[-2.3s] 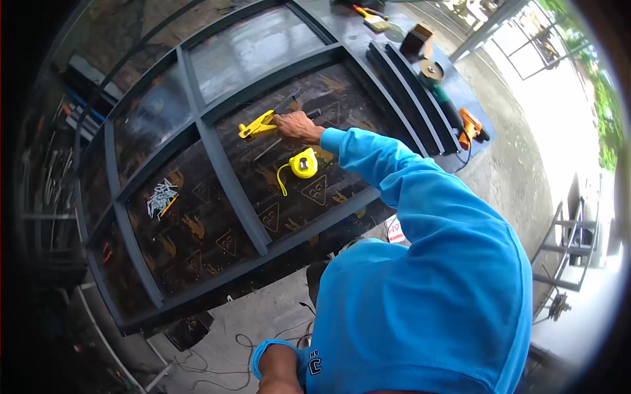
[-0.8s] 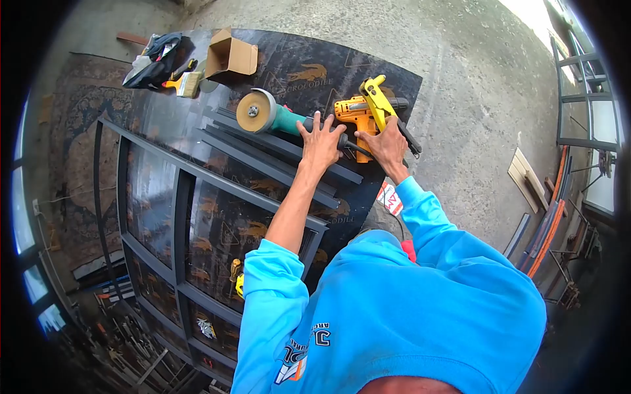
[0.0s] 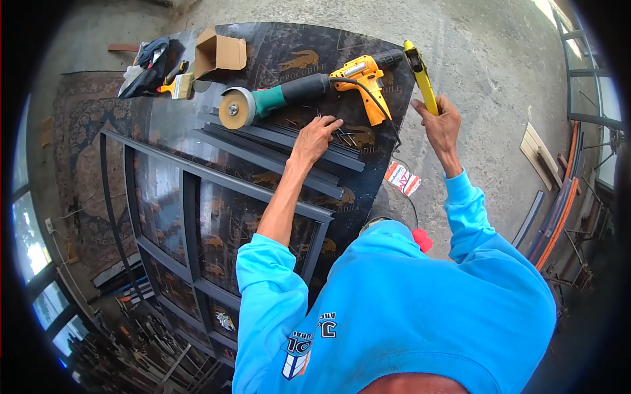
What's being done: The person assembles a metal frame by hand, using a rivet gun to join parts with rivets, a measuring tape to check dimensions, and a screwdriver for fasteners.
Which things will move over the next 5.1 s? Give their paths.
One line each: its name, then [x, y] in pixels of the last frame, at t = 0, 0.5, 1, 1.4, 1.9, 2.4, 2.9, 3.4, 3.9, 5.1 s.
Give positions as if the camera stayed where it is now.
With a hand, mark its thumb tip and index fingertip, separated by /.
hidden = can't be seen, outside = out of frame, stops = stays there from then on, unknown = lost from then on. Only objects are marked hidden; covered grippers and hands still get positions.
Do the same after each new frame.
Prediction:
yellow hand rivet gun: [423, 81] [455, 164] [423, 209] [337, 325] [308, 383] [305, 393] outside [265, 387] [249, 377] hidden
dark grey metal grid frame: [195, 276] [195, 276] [195, 276] [195, 276] [195, 276] [195, 276] [195, 276] [195, 276] [195, 276] [230, 378]
small silver rivet: hidden hidden [286, 159] [269, 273] [296, 369] [305, 385] hidden hidden hidden hidden
left hand: [329, 131]/[337, 120] [334, 127]/[332, 125] [288, 167]/[287, 165] [268, 274]/[266, 272] [299, 370]/[291, 365] [306, 386]/[302, 384] outside [305, 383]/[306, 381] [271, 385]/[277, 387] [267, 382]/[271, 380]
right hand: [413, 105]/[427, 114] [441, 182]/[454, 190] [423, 218]/[430, 205] [359, 310]/[351, 289] [314, 371]/[323, 361] [310, 381]/[314, 377] outside/[310, 393] [271, 380]/[262, 380] [260, 380]/[254, 383] [259, 376]/[256, 377]

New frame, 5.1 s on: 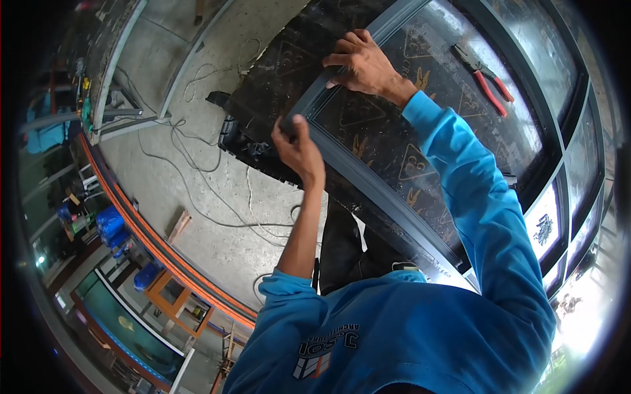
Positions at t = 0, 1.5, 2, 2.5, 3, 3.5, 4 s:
yellow hand rivet gun: hidden [479, 185] [344, 172] [352, 168] [335, 151] [307, 109] [311, 107]
dark grey metal grid frame: [557, 163] [543, 196] [559, 175] stops
left hand: [303, 118]/[288, 119] [287, 113]/[288, 117] [288, 113]/[288, 118] [288, 114]/[289, 120] [287, 114]/[288, 122] [285, 112]/[290, 121] [285, 108]/[288, 119]
right hand: [332, 82]/[325, 61] [467, 219]/[474, 178] [344, 202]/[314, 166] [353, 191]/[319, 158] [323, 172]/[301, 156] [323, 160]/[273, 143] [305, 143]/[287, 143]

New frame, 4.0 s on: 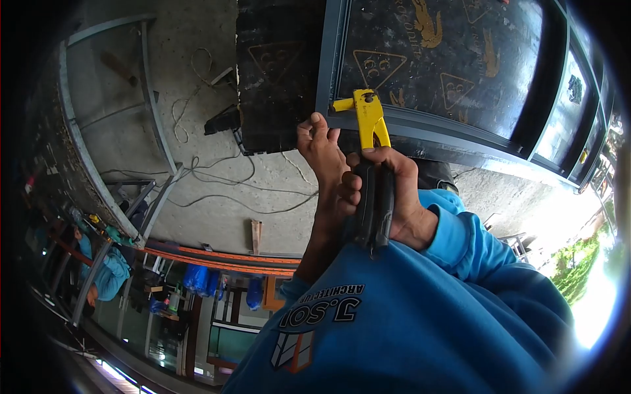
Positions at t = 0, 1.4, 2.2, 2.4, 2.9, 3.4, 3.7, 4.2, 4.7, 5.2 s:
yellow hand rivet gun: [372, 133] [390, 140] [524, 222] [456, 233] [489, 227] [511, 222] [560, 219] [554, 240] [514, 271] [490, 290]
small silver rivet: hidden hidden hidden hidden hidden hidden [579, 191] [560, 238] [511, 281] hidden
left hand: [310, 113]/[317, 118] [363, 238]/[432, 223] [540, 185]/[541, 176] [544, 269]/[544, 268] [552, 302]/[551, 301] [578, 167]/[579, 165] [580, 191]/[580, 189] [561, 238]/[562, 237] [509, 283]/[511, 282] [470, 291]/[466, 281]
right hand: [373, 155]/[354, 162] [378, 136]/[364, 147] [513, 225]/[519, 228] [490, 224]/[491, 222] [436, 207]/[434, 204] [511, 220]/[509, 220] [556, 224]/[559, 219] [549, 247]/[553, 237] [512, 276]/[512, 269] [484, 299]/[479, 289]

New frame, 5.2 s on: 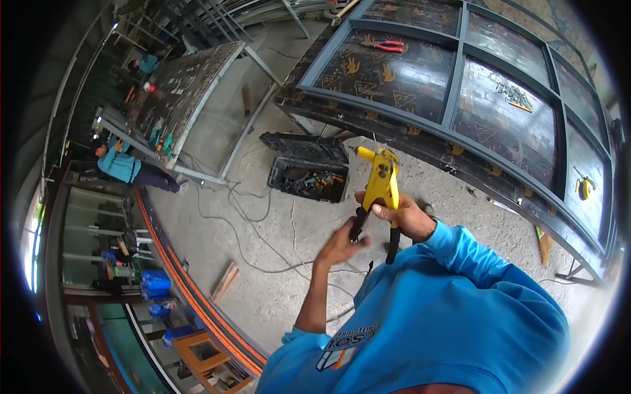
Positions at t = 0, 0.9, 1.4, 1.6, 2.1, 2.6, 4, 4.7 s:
yellow hand rivet gun: [382, 187] [314, 83] [312, 81] [313, 81] [311, 82] [307, 68] [306, 76] [379, 281]
left hand: [362, 226]/[362, 222] [300, 93]/[301, 72] [275, 60]/[291, 74] [281, 67]/[289, 77] [312, 66]/[311, 77] [278, 48]/[299, 65] [292, 69]/[308, 76] [324, 179]/[334, 174]
right hand: [375, 209]/[365, 193] [315, 76]/[308, 82] [313, 75]/[307, 80] [314, 75]/[307, 80] [309, 76]/[303, 81] [308, 73]/[304, 78] [305, 73]/[301, 76] [384, 267]/[388, 269]

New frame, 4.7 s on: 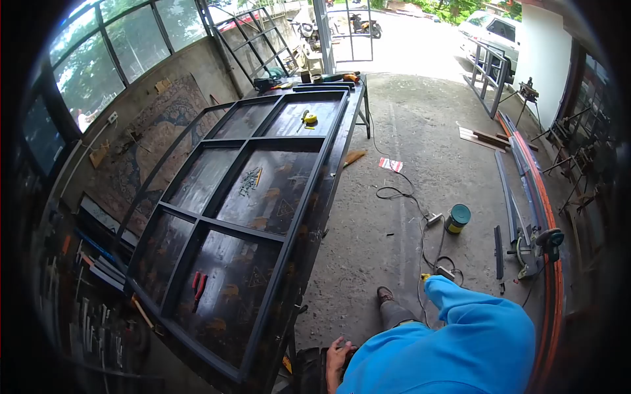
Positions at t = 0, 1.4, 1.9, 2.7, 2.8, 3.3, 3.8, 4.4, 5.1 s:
yellow hand rivet gun: [425, 279] [377, 99] [342, 82] stops
dark grey metal grid frame: [225, 179] [225, 179] [273, 113] [301, 130] [301, 130] [309, 134] [310, 137] [291, 130] [285, 115]
left hand: [349, 342]/[340, 339] [351, 98]/[348, 100] [347, 94]/[341, 92] [351, 99]/[348, 99] [351, 99]/[348, 98] [353, 98]/[352, 98] [350, 98]/[348, 98] [352, 96]/[342, 97] [347, 90]/[346, 93]
right hand: [411, 280]/[412, 277] [376, 99]/[377, 95] [343, 83]/[339, 79] [336, 95]/[333, 98] [336, 95]/[333, 98] [335, 96]/[333, 98] [335, 95]/[334, 97] [336, 96]/[334, 98] [343, 76]/[340, 77]

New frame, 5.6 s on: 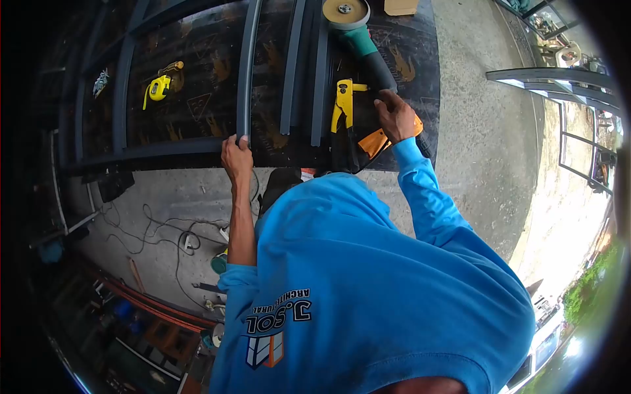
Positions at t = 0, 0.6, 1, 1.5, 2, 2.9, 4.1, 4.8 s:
yellow hand rivet gun: [343, 108] [345, 100] [442, 134] [471, 183] [371, 133] [213, 225] [199, 147] [195, 151]
dark grey metal grid frame: [128, 44] [131, 42] [124, 44] [124, 44] [124, 44] [124, 44] [188, 25] [176, 29]
small silver rivet: hidden hidden hidden hidden [318, 82] [176, 224] hidden hidden
left hand: [244, 137]/[235, 135] [232, 168]/[220, 163] [343, 119]/[341, 114] [350, 100]/[349, 92] [315, 83]/[314, 69] [170, 226]/[180, 219] [227, 161]/[231, 177] [227, 151]/[220, 176]
right hand: [379, 104]/[383, 94] [342, 131]/[354, 89] [437, 161]/[444, 141] [462, 190]/[453, 179] [375, 146]/[360, 142] [227, 240]/[215, 222] [185, 152]/[202, 153] [190, 162]/[213, 156]

